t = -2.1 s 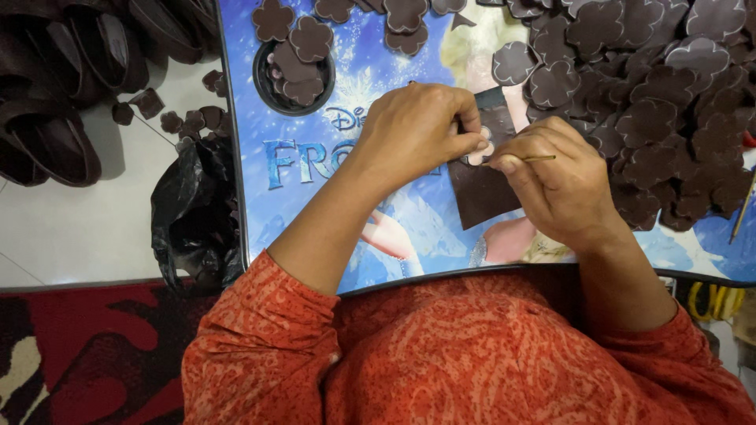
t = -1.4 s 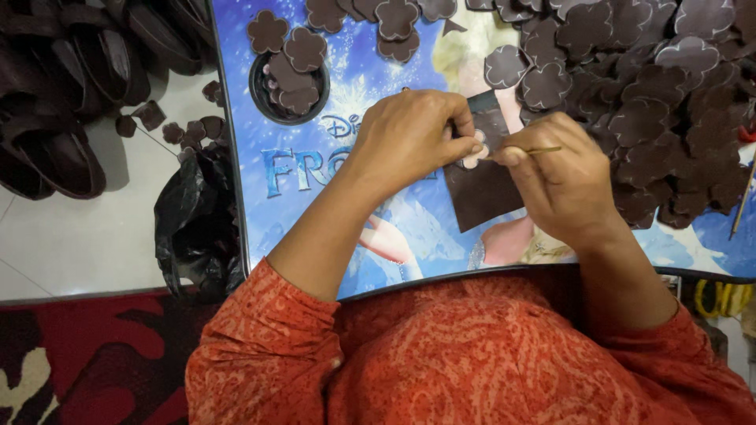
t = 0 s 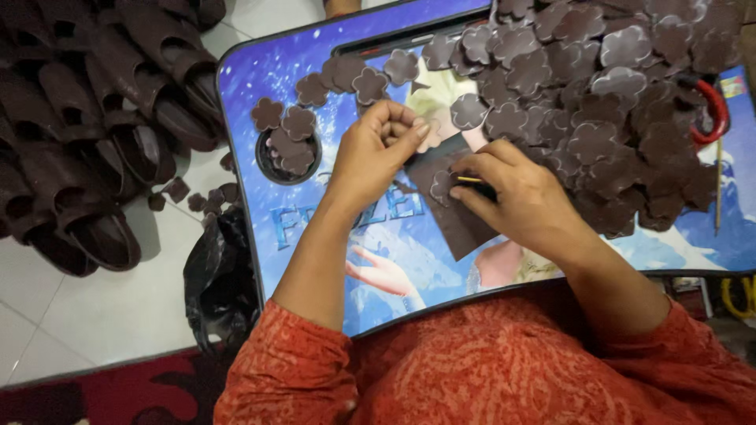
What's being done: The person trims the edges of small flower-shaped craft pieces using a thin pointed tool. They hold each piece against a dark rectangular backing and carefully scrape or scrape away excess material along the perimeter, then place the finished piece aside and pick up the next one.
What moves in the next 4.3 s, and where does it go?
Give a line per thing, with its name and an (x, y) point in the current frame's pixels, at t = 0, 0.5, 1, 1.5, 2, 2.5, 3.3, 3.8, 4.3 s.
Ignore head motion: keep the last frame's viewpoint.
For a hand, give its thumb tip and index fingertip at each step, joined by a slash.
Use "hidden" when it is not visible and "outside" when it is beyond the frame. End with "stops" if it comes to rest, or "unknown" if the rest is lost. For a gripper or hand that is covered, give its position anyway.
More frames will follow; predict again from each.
thin pointed golden tool: (469, 179) (477, 176) (486, 172) (500, 162) (515, 152) (503, 152) (485, 151) (481, 156) (488, 168)
small pale pink flower template: (422, 133) (434, 143) (466, 168) (473, 170) (479, 159) (474, 164) (446, 176) stops
dark brown flower-shaped piece: (449, 185) (516, 135) (594, 76) stops
dark brown flower-shaped piece: (370, 84) (370, 84) (370, 84) (409, 121) (449, 160) (451, 169) (445, 177) stops
left hand: (424, 130)/(416, 126) (422, 139)/(424, 127) (422, 127)/(412, 110) (371, 87)/(368, 77) (438, 164)/(419, 144) (437, 198)/(439, 152) (422, 182)/(425, 164) (429, 179)/(423, 166) (430, 179)/(424, 166)
right hand: (457, 193)/(459, 167) (602, 81)/(624, 53) (464, 177)/(467, 156) (473, 172)/(477, 155) (497, 152)/(497, 140) (495, 157)/(497, 148) (458, 168)/(462, 157) (458, 170)/(462, 158) (464, 184)/(460, 163)

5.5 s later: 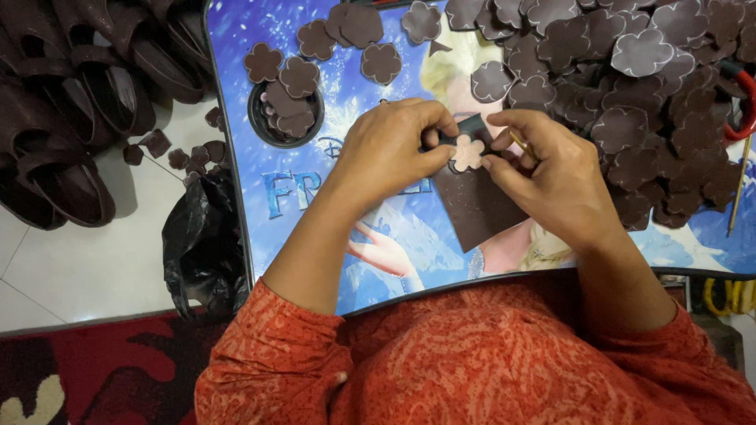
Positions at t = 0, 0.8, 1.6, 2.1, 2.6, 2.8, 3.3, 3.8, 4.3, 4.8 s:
thin pointed golden tool: (517, 139) hidden (499, 161) (498, 164) (498, 164) (497, 160) (494, 151) (505, 143) (502, 145) (510, 138)
left hand: (448, 152)/(446, 136) (451, 168)/(461, 157) (454, 223)/(452, 221) (453, 224)/(450, 225) (454, 226)/(451, 224) (453, 228)/(449, 227) (455, 225)/(451, 226) (461, 210)/(457, 152) (463, 210)/(456, 153) (459, 204)/(455, 151)
right hand: (484, 159)/(491, 120) (528, 131)/(533, 145) (466, 156)/(468, 156) (466, 162)/(467, 157) (463, 162)/(466, 161) (465, 160)/(466, 162) (461, 149)/(463, 154) (474, 134)/(470, 142) (471, 139)/(470, 145) (480, 128)/(480, 134)

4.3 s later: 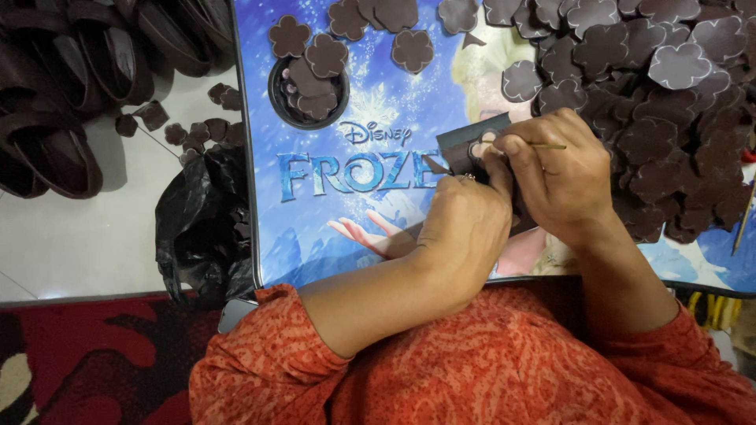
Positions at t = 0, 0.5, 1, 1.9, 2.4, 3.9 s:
thin pointed golden tool: (540, 145) (548, 139) (556, 136) (562, 137) (567, 143) (551, 162)
small pale pink flower template: (486, 146) (490, 146) (491, 145) (492, 146) (504, 151) (496, 156)
dark brown flower-shaped piece: (481, 149) (485, 149) (486, 148) (487, 149) hidden (497, 158)
left hand: (485, 209)/(484, 150) (483, 203)/(485, 149) (485, 199)/(487, 150) (483, 193)/(489, 155) (499, 150)/(487, 148) (499, 151)/(484, 144)
right hand: (508, 137)/(506, 143) (518, 127)/(515, 133) (526, 124)/(524, 141) (530, 126)/(527, 142) (536, 131)/(537, 146) (514, 156)/(523, 159)

